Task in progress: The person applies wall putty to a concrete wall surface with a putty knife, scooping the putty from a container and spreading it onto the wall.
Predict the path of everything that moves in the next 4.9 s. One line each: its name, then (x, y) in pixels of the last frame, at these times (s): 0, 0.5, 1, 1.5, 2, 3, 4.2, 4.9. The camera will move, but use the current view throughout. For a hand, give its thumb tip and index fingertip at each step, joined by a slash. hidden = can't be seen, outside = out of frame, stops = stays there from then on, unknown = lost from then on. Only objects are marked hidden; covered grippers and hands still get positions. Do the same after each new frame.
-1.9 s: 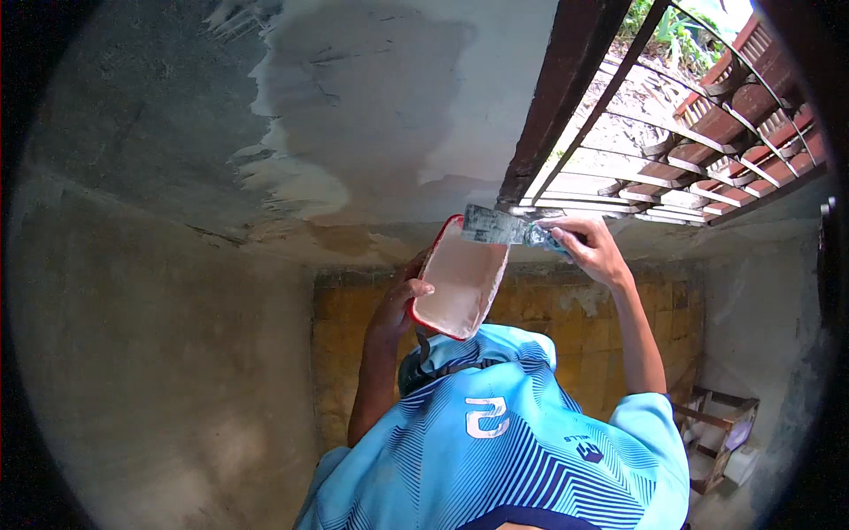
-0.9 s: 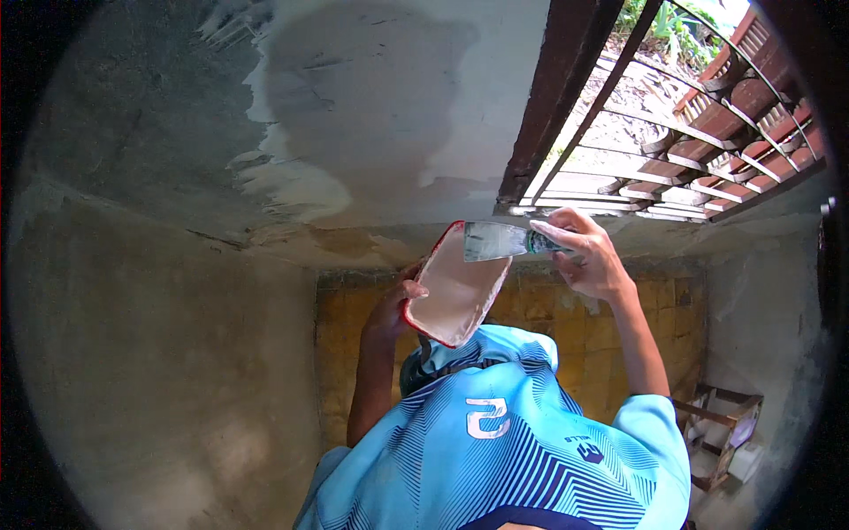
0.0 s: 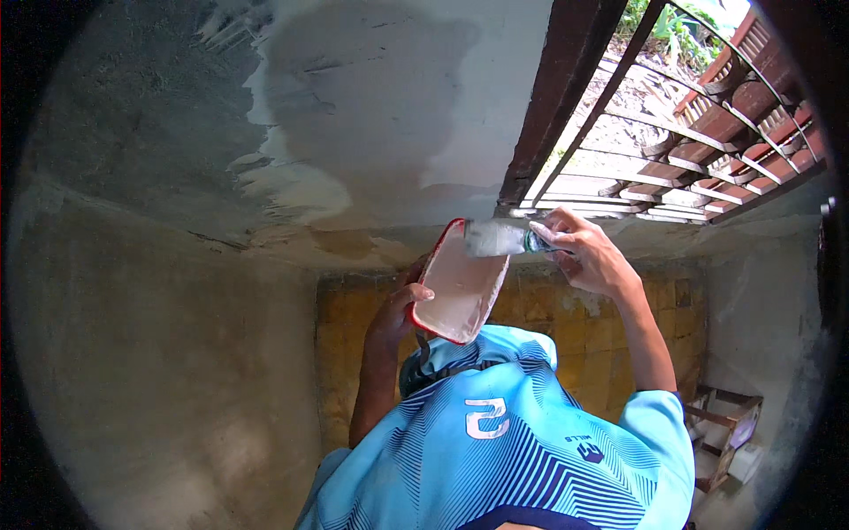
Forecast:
red plastic putty container: (459, 282) (452, 291) (438, 293) (436, 293) (436, 292) (433, 293) (430, 289) (450, 259)
putty knife with green and black handle: (523, 240) (547, 174) (584, 153) (593, 151) (581, 145) (555, 134) (584, 167) (529, 237)
left hand: (426, 294)/(440, 260) (419, 303)/(431, 269) (405, 307)/(421, 283) (402, 306)/(416, 281) (403, 305)/(420, 282) (398, 308)/(417, 290) (391, 307)/(406, 290) (424, 278)/(417, 234)
right hand: (564, 254)/(535, 232) (580, 210)/(566, 178) (612, 179)/(605, 159) (616, 173)/(607, 152) (610, 167)/(600, 144) (592, 160)/(576, 128) (602, 194)/(598, 170) (569, 255)/(560, 218)

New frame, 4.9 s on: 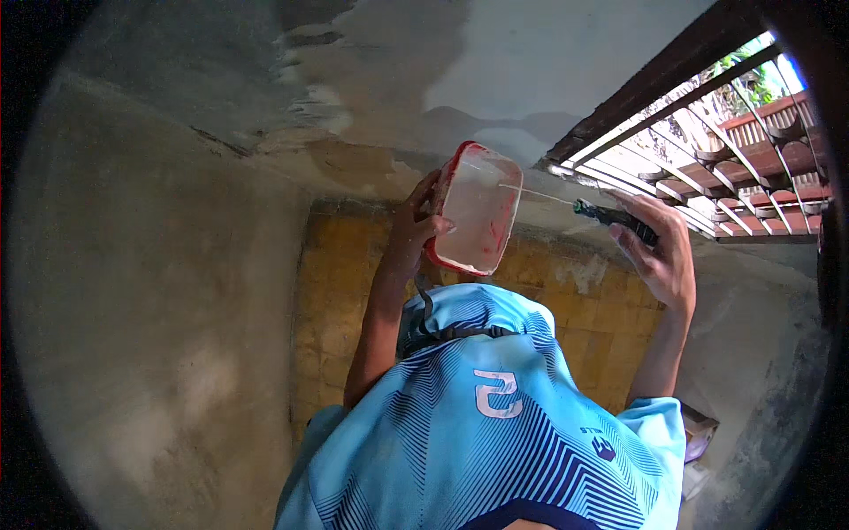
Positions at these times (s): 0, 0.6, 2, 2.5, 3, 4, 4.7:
red plastic putty container: (475, 209) (474, 242) (455, 212) (440, 218) stops
putty knife with green and black handle: (576, 205) (448, 195) (608, 191) (601, 119) (627, 120) (640, 131) (610, 109)
left hand: (445, 225)/(440, 174) (472, 216)/(472, 192) (419, 213)/(430, 206) (403, 220)/(411, 215) (398, 218)/(411, 212) stops
right hand: (614, 236)/(612, 195) (494, 228)/(486, 209) (622, 235)/(608, 199) (625, 153)/(625, 122) (650, 159)/(648, 129) (657, 165)/(658, 139) (643, 148)/(639, 116)

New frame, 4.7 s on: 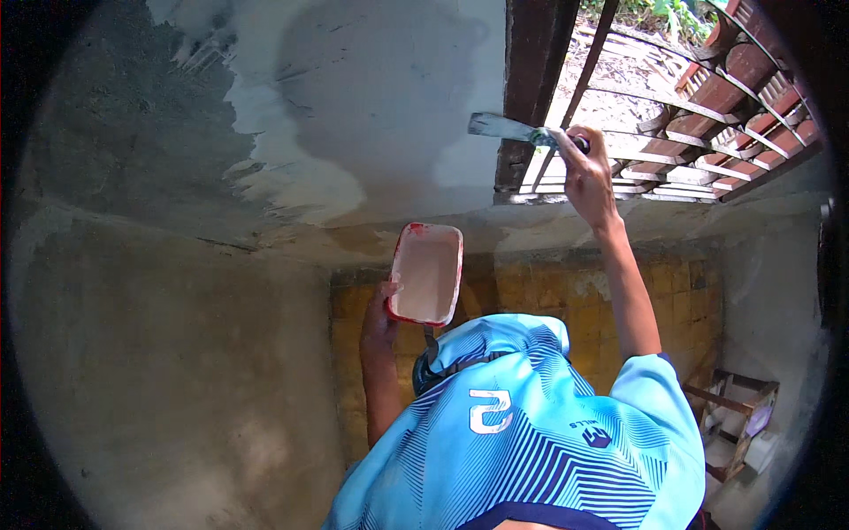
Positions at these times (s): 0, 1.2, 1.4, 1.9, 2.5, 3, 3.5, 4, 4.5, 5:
red plastic putty container: (426, 274) (425, 275) (422, 276) (435, 273) (440, 255) (432, 254) (429, 256) (415, 266) (410, 273) (411, 274)
putty knife with green and black handle: (532, 135) (586, 172) (573, 181) (549, 192) (539, 254) (530, 267) (516, 257) (534, 167) (529, 182) (547, 214)
left hand: (389, 285)/(401, 274) (391, 289)/(402, 277) (392, 288)/(406, 275) (402, 283)/(414, 276) (409, 268)/(420, 256) (402, 268)/(414, 250) (397, 270)/(411, 256) (385, 282)/(396, 266) (378, 288)/(395, 272) (378, 290)/(394, 274)
right hand: (578, 156)/(558, 130) (608, 203)/(604, 174) (600, 215)/(599, 186) (574, 217)/(571, 191) (568, 273)/(558, 246) (557, 261)/(538, 276) (544, 278)/(534, 248) (544, 196)/(544, 175) (541, 200)/(539, 181) (556, 228)/(547, 213)

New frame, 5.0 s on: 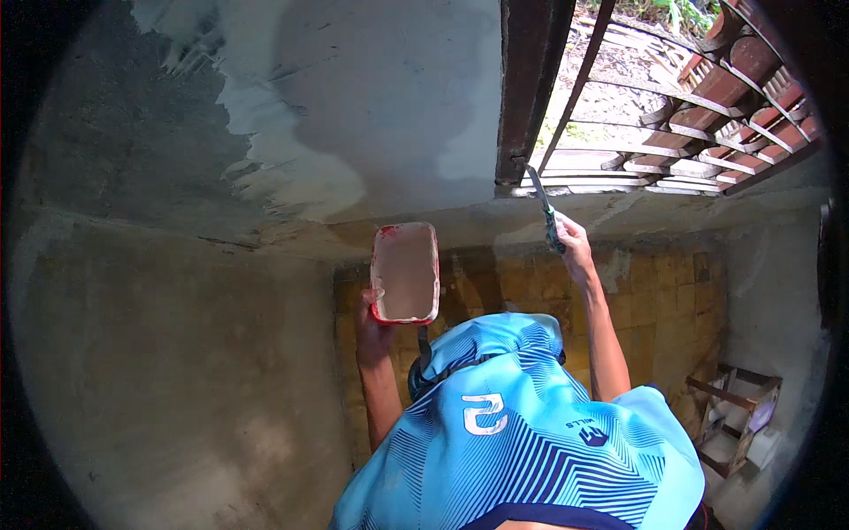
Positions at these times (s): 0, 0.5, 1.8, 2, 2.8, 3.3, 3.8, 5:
red plastic putty container: (405, 273) (410, 275) (421, 272) (429, 276) (412, 273) (412, 271) (414, 271) (439, 254)
putty knife with green and black handle: (547, 209) (533, 176) (527, 161) (509, 108) (588, 103) (592, 102) (589, 128) (545, 228)
left hand: (370, 290)/(388, 273) (378, 293)/(394, 275) (389, 289)/(404, 273) (399, 292)/(413, 278) (381, 284)/(392, 277) (379, 283)/(392, 273) (381, 282)/(392, 272) (415, 286)/(426, 264)
right hand: (556, 224)/(546, 209) (546, 191)/(543, 175) (551, 184)/(545, 158) (556, 133)/(534, 100) (615, 127)/(606, 100) (615, 127)/(607, 100) (613, 150)/(611, 126) (548, 250)/(537, 251)

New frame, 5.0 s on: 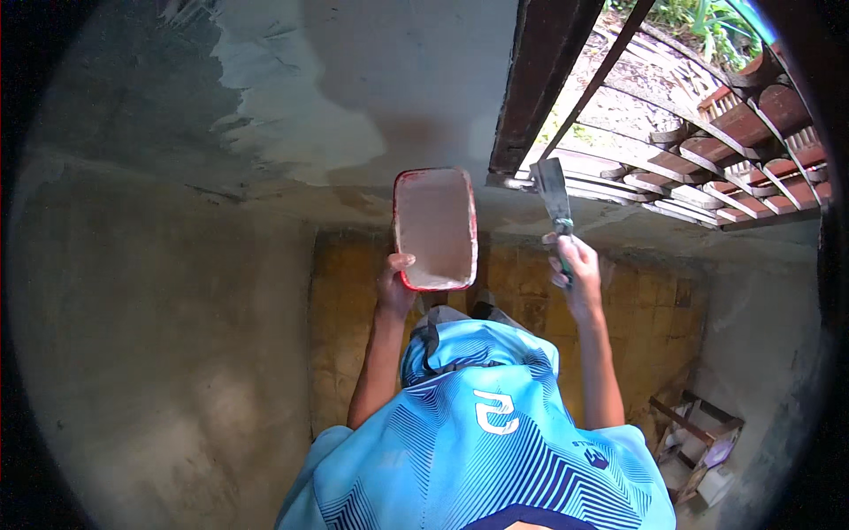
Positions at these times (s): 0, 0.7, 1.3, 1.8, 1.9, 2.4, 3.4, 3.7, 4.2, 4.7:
red plastic putty container: (435, 229) (480, 251) (465, 264) (468, 273) (468, 271) (465, 270) (451, 270) (451, 272) (456, 284) (459, 286)
putty knife with green and black handle: (560, 220) (530, 247) (494, 283) (476, 261) (475, 267) (480, 263) (468, 283) (472, 277) (468, 287) (476, 322)
left hand: (403, 260)/(417, 238) (454, 279)/(471, 249) (451, 276)/(459, 247) (455, 286)/(463, 238) (457, 287)/(465, 237) (452, 285)/(455, 234) (437, 284)/(440, 235) (443, 294)/(431, 232) (450, 308)/(440, 247) (455, 313)/(438, 248)
right hand: (560, 243)/(546, 243) (517, 271)/(511, 267) (508, 320)/(511, 285) (486, 290)/(489, 269) (483, 295)/(485, 275) (489, 297)/(493, 278) (479, 311)/(481, 303) (477, 296)/(487, 306) (472, 303)/(482, 308) (483, 336)/(496, 344)

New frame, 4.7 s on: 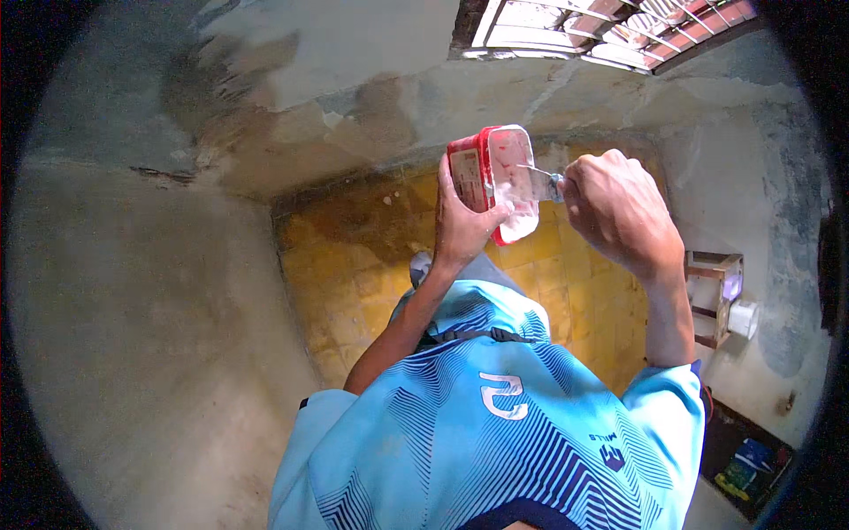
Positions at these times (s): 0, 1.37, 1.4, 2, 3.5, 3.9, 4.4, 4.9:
putty knife with green and black handle: (552, 185) (550, 209) (547, 208) (566, 204) (600, 196) (602, 175) (592, 192) (618, 151)
left hand: (506, 211)/(451, 155) (505, 196)/(453, 148) (506, 195)/(456, 149) (504, 189)/(480, 150) (491, 182)/(492, 165) (498, 178)/(497, 165) (494, 182)/(487, 158) (496, 176)/(496, 162)
right hand: (571, 193)/(584, 199) (565, 226)/(572, 231) (564, 224)/(569, 229) (602, 218)/(592, 206) (647, 222)/(618, 200) (641, 195)/(625, 170) (626, 182)/(612, 189) (652, 155)/(642, 148)

